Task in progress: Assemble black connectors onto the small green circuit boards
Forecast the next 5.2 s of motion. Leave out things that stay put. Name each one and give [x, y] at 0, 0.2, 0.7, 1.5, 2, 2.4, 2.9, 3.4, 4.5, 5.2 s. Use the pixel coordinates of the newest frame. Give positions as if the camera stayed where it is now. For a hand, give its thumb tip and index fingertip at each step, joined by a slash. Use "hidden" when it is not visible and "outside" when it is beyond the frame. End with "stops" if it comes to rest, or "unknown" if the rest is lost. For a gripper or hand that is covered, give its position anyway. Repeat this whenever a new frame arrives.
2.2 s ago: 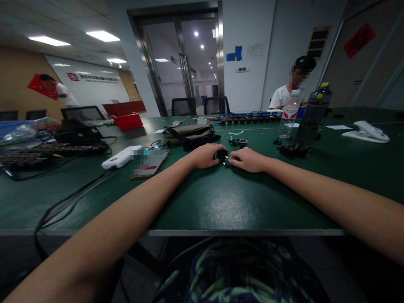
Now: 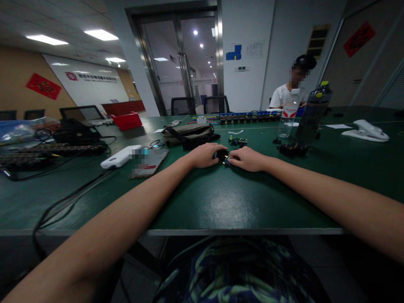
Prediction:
right hand: [228, 162]/[231, 165] [228, 162]/[231, 165] [228, 162]/[231, 165] [228, 162]/[231, 165] [228, 162]/[231, 165] [228, 162]/[232, 165] [228, 162]/[232, 165] [227, 162]/[232, 165] [229, 165]/[229, 162] [230, 157]/[229, 155]

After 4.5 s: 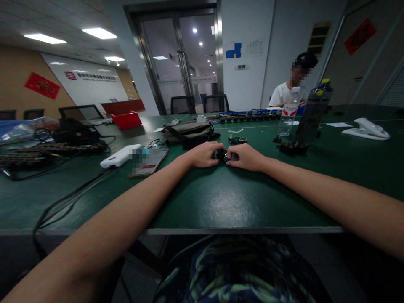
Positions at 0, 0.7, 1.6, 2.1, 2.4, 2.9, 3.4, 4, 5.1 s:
left hand: [217, 162]/[224, 154] [224, 162]/[226, 151] [218, 156]/[225, 146] [221, 158]/[226, 147] [221, 159]/[226, 149] [223, 160]/[229, 147] [222, 158]/[228, 146] [220, 159]/[223, 149] [220, 161]/[220, 155]
right hand: [228, 164]/[229, 161] [230, 156]/[229, 154] [231, 154]/[228, 151] [230, 154]/[228, 152] [230, 155]/[227, 151] [228, 156]/[225, 153] [232, 155]/[225, 150] [233, 156]/[227, 154] [234, 159]/[233, 153]

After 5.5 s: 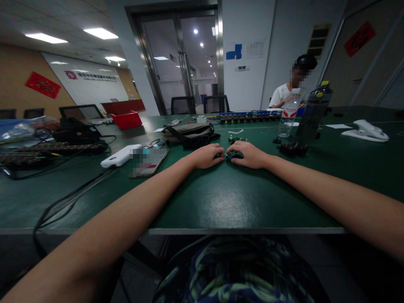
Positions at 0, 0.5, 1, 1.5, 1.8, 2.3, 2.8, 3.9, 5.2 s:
black plastic connector housing: [238, 155] [238, 153] [239, 152] [239, 153] [239, 152] [239, 152] [239, 153] [242, 148] [242, 150]
left hand: [223, 160]/[222, 159] [225, 162]/[226, 153] [212, 163]/[220, 152] [215, 161]/[221, 152] stops
right hand: [232, 160]/[225, 154] [233, 160]/[224, 154] [234, 159]/[229, 155] [234, 159]/[229, 155] [234, 159]/[230, 155] [234, 159]/[232, 156] [234, 158]/[233, 157] [241, 152]/[235, 149] [240, 153]/[234, 152]

